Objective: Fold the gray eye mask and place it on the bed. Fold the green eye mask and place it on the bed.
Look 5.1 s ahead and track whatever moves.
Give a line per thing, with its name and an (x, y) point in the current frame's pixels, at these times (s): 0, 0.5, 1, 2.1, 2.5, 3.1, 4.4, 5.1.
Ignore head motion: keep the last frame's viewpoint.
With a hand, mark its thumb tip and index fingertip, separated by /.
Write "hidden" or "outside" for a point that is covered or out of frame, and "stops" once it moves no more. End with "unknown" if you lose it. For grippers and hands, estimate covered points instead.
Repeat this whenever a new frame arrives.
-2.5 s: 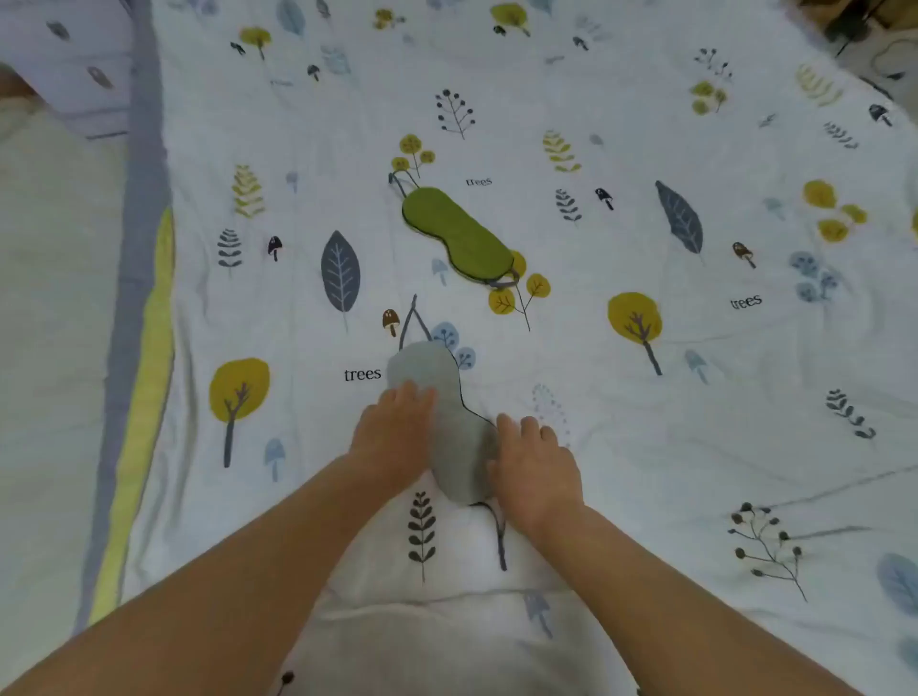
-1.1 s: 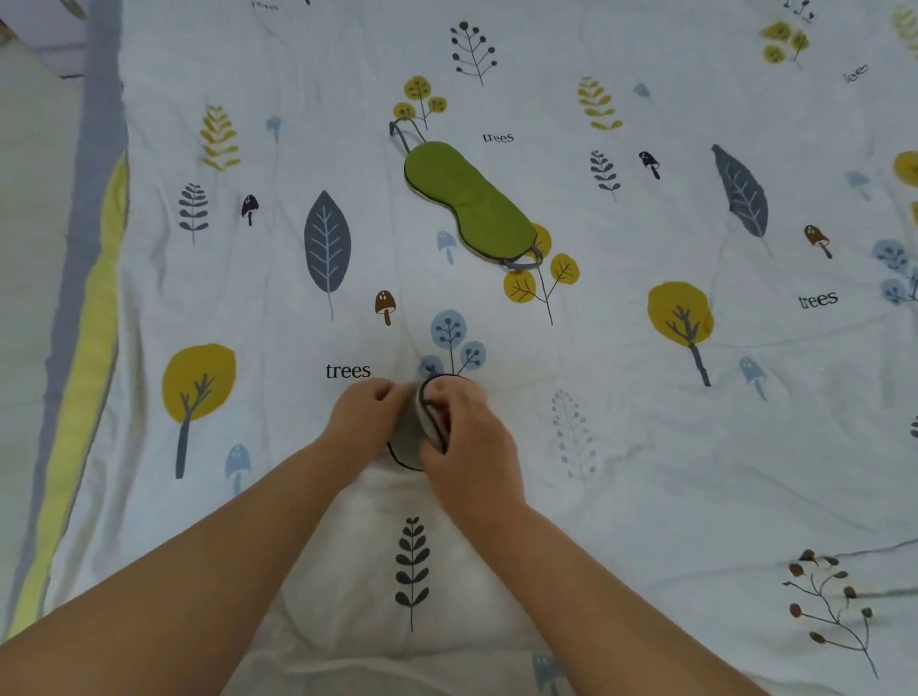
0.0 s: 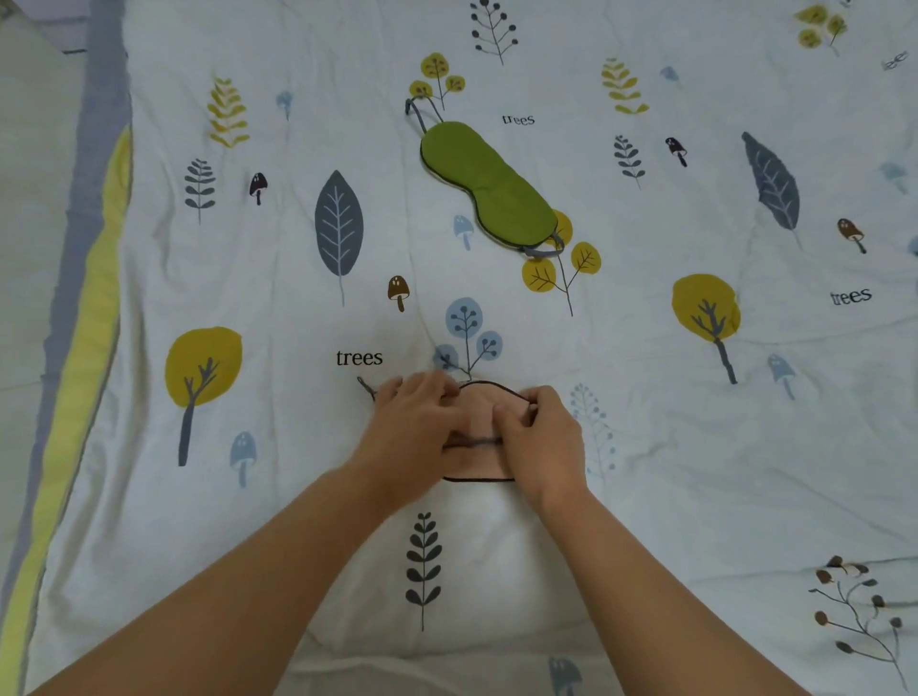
gray eye mask with pink reverse: (470, 432) (472, 435) (476, 430) (366, 342) stops
green eye mask with beige reverse: (489, 185) (489, 185) (489, 185) (489, 185) (491, 183) (535, 305) (537, 360) (523, 378)
left hand: (477, 444)/(468, 427) (478, 412)/(471, 390) (458, 390)/(441, 394) (443, 245)/(441, 235) (488, 231)/(504, 200) (517, 291)/(518, 272) (510, 334)/(510, 334) (509, 347)/(491, 341)
right hand: (504, 404)/(514, 399) (483, 425)/(503, 369) (508, 405)/(520, 403) (534, 252)/(526, 268) (543, 229)/(561, 223) (608, 322)/(612, 313) (571, 348)/(559, 327) (538, 352)/(560, 319)

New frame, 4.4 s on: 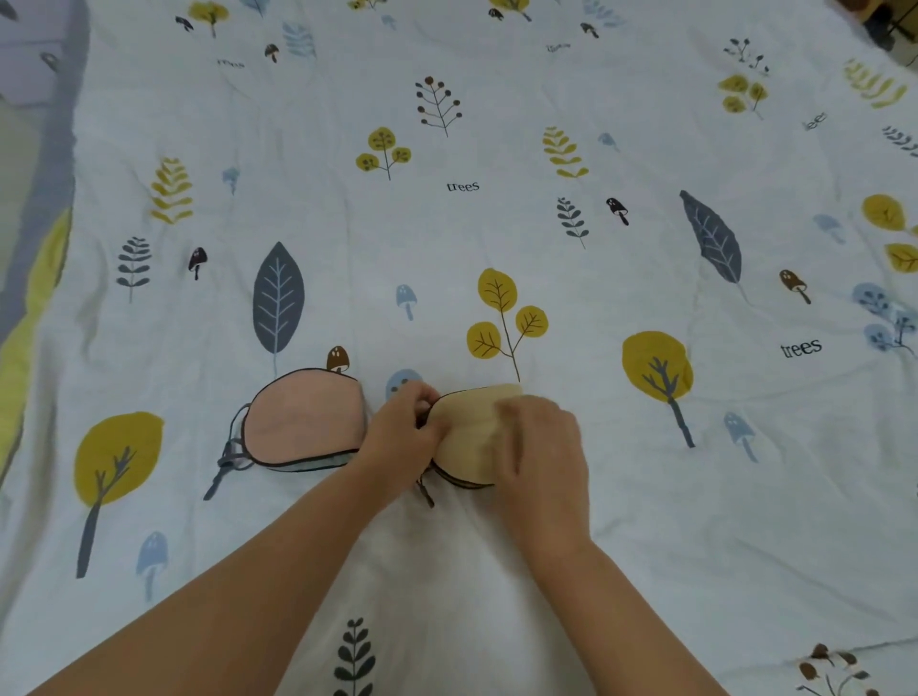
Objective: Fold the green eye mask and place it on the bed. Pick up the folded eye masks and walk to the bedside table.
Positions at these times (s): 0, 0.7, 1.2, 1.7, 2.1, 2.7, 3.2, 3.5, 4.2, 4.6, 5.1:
gray eye mask with pink reverse: (304, 419) (304, 419) (304, 419) (304, 419) (324, 479) (173, 643) hidden hidden hidden hidden hidden
green eye mask with beige reverse: (475, 435) (468, 451) (418, 441) (316, 416) (315, 427) (98, 542) hidden hidden hidden hidden hidden
left hand: (447, 407)/(448, 407) (450, 418)/(436, 411) (381, 388)/(377, 391) (269, 377)/(270, 376) (275, 384)/(281, 389) outside/(49, 433) unknown
right hand: (505, 423)/(496, 398) (480, 424)/(505, 385) (432, 403)/(446, 395) (317, 380)/(349, 362) (313, 385)/(355, 378) (68, 451)/(146, 402) unknown

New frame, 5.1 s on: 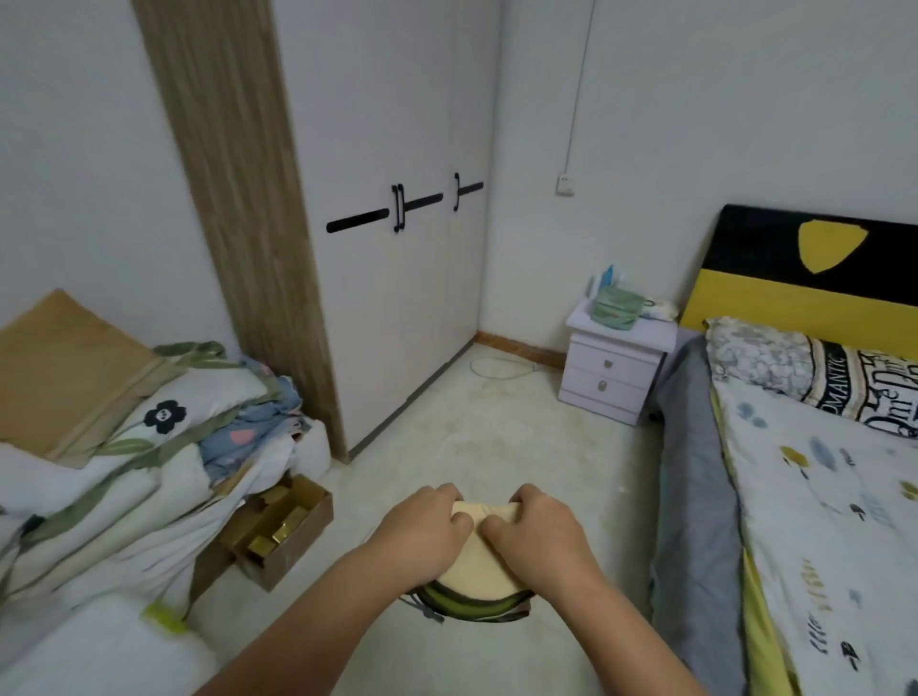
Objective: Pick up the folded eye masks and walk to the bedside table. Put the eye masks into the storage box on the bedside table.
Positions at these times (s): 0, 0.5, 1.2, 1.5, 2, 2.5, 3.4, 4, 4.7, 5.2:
gray eye mask with pink reverse: (470, 616) (455, 342) (555, 259) (557, 237) (563, 218) (598, 209) (622, 218) (630, 245) hidden hidden
green eye mask with beige reverse: (476, 558) (488, 396) (561, 315) (567, 289) (574, 267) (602, 254) (624, 257) (627, 279) (617, 313) (618, 312)
left hand: (463, 507)/(463, 498) (486, 364)/(488, 367) (559, 294)/(559, 300) (566, 271)/(568, 277) (575, 251)/(576, 258) (600, 242)/(601, 248) (624, 251)/(626, 257) (629, 270)/(626, 280) (616, 309)/(616, 312) (615, 307)/(615, 311)
right hand: (489, 502)/(504, 497) (501, 364)/(515, 371) (571, 292)/(580, 299) (576, 272)/(583, 277) (583, 251)/(590, 259) (608, 241)/(614, 245) (630, 250)/(635, 251) (632, 277)/(636, 277) (623, 308)/(625, 313) (625, 308)/(629, 313)

